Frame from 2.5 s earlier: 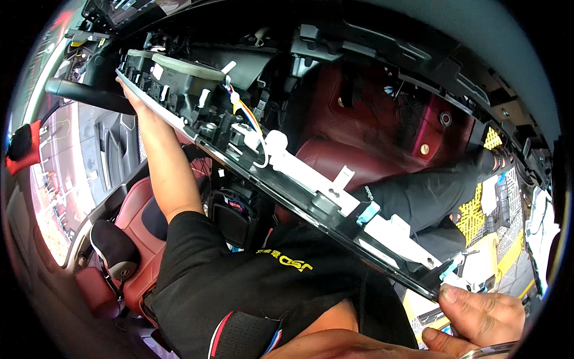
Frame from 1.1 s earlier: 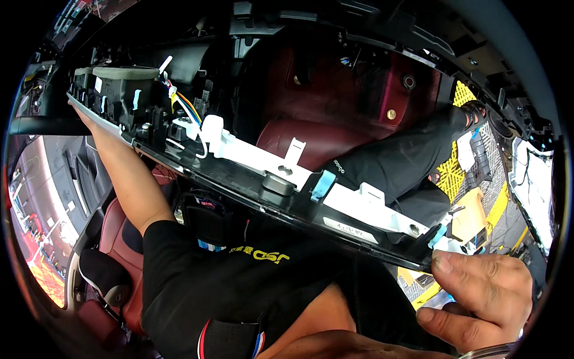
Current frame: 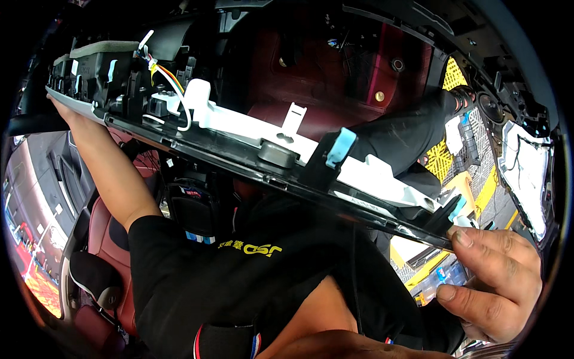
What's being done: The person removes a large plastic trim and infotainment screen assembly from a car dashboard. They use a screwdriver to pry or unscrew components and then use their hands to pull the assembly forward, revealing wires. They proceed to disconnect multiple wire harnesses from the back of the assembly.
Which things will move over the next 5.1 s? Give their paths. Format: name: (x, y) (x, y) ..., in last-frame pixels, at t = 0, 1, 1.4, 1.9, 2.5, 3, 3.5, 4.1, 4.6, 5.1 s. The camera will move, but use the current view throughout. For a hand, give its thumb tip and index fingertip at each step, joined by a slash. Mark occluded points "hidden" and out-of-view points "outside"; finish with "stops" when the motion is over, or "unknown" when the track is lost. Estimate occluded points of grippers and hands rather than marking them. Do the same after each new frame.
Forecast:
long dashboard trim panel with air vents: (211, 144) (161, 111) (147, 106) (147, 105) (153, 94) (153, 94) (207, 113) (187, 88) (200, 79) (201, 69)
wire harness with white plug: hidden hidden hidden hidden (185, 2) (185, 2) (185, 2) (185, 2) (125, 55) (132, 50)
left hand: (49, 90)/(69, 59) (50, 99)/(62, 69) (41, 93)/(60, 62) (48, 83)/(64, 62) (50, 84)/(65, 62) (47, 89)/(63, 66) (48, 88)/(68, 60) (53, 83)/(66, 64) (55, 83)/(73, 59) (56, 82)/(73, 59)
right hand: (434, 306)/(447, 297) (451, 293)/(444, 277) (469, 282)/(455, 266) (465, 257)/(455, 235) (454, 235)/(441, 199) (467, 216)/(464, 160) (200, 16)/(205, 29) (93, 50)/(93, 63) (89, 60)/(96, 63) (89, 58)/(101, 60)

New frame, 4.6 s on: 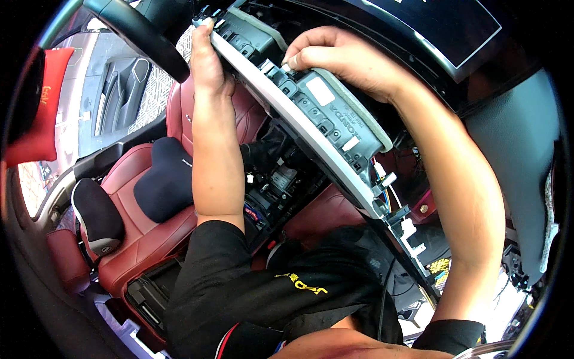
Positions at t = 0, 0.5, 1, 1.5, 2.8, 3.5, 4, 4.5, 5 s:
long dashboard trim panel with air vents: (341, 148) (350, 145) (350, 143) (343, 148) (324, 151) (329, 150) (325, 156) (336, 151) (337, 152)
wire harness with gray-blue plug: hidden hidden hidden hidden (291, 75) (290, 72) (294, 71) (298, 70) (302, 70)
right hand: (292, 64)/(285, 69) (293, 63)/(292, 70) (281, 50)/(288, 65) (312, 74)/(295, 60) (316, 74)/(304, 56) (290, 71)/(289, 60) (296, 69)/(298, 61) (298, 68)/(297, 58) (301, 56)/(302, 51)

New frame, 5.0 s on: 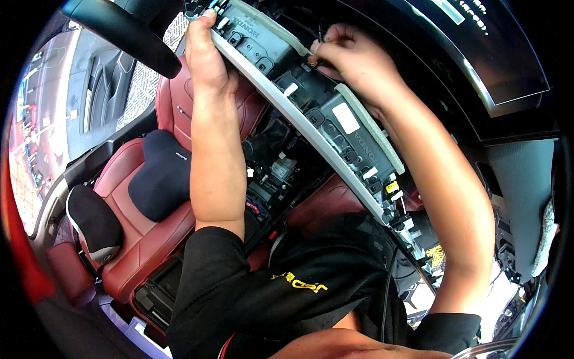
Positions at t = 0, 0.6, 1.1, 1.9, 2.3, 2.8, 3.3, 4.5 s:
long dashboard trim panel with air vents: (345, 151) (341, 147) (342, 146) (329, 152) (334, 156) (312, 168) (304, 169) (297, 198)
left hand: (200, 16)/(229, 4) (198, 14)/outside (195, 13)/outside (200, 18)/(231, 5) (201, 18)/(225, 9) (187, 28)/(218, 16) (184, 27)/(216, 15) (171, 74)/(193, 51)
right hand: (310, 47)/(309, 40) (307, 66)/(314, 65) (305, 57)/(315, 60) (390, 231)/(418, 153) (389, 266)/(394, 219) (363, 290)/(374, 221) (346, 278)/(359, 221) (316, 274)/(334, 238)

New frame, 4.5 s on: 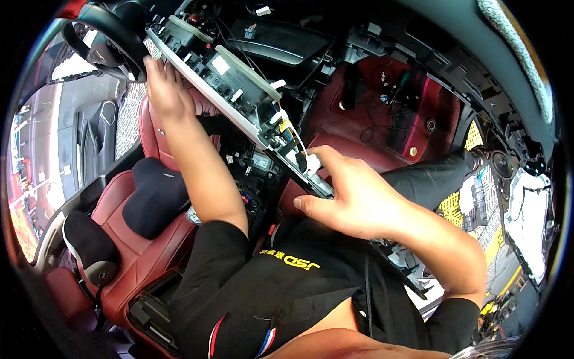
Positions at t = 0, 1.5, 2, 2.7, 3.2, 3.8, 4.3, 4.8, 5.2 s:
long dashboard trim panel with air vents: (256, 117) (286, 83) (308, 65) (273, 101) (257, 99) (243, 84) (246, 77) (246, 72) (243, 76)
left hand: (146, 64)/(162, 51) (217, 74)/(250, 49) (243, 69)/(256, 50) (208, 106)/(200, 89) (152, 40)/(179, 23) (162, 40)/(185, 18) (158, 44)/(181, 22) (175, 45)/(199, 29) (167, 53)/(198, 33)
right hand: (304, 202)/(314, 162) (363, 171)/(359, 128) (403, 147)/(414, 92) (341, 180)/(345, 145) (328, 185)/(327, 153) (333, 185)/(332, 163) (254, 28)/(230, 20) (185, 19)/(175, 27) (192, 9)/(193, 9)

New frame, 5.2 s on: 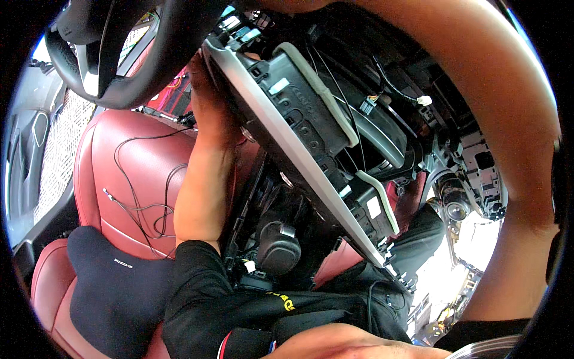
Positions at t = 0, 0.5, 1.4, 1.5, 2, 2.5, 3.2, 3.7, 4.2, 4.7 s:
long dashboard trim panel with air vents: (321, 162) (315, 163) (311, 166) (309, 166) (311, 168) (319, 170) (314, 165) (310, 170) stops
left hand: (181, 59)/(243, 50) (171, 64)/(233, 49) (174, 64)/(228, 49) (174, 64)/(229, 50) (175, 65)/(232, 52) (180, 69)/(237, 60) (172, 73)/(236, 59) (166, 77)/(230, 58) stops
right hand: (267, 5)/(256, 6) (259, 3)/outside (270, 2)/outside (271, 1)/outside outside outside (294, 1)/outside outside outside outside

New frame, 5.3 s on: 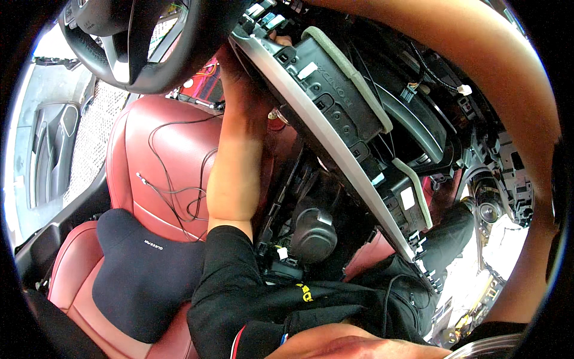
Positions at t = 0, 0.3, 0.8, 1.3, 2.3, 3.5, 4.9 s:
long dashboard trim panel with air vents: (352, 148) (354, 163) (351, 169) (357, 167) (354, 169) (378, 155) (350, 164)
left hand: (196, 44)/(266, 27) (197, 45)/(271, 26) (194, 48)/(272, 29) (197, 51)/(281, 32) (209, 53)/(281, 37) (241, 33)/(294, 19) (218, 47)/(280, 36)
right hand: outside outside outside (296, 8)/(288, 4) (310, 4)/outside outside/(288, 3) (460, 173)/(458, 135)

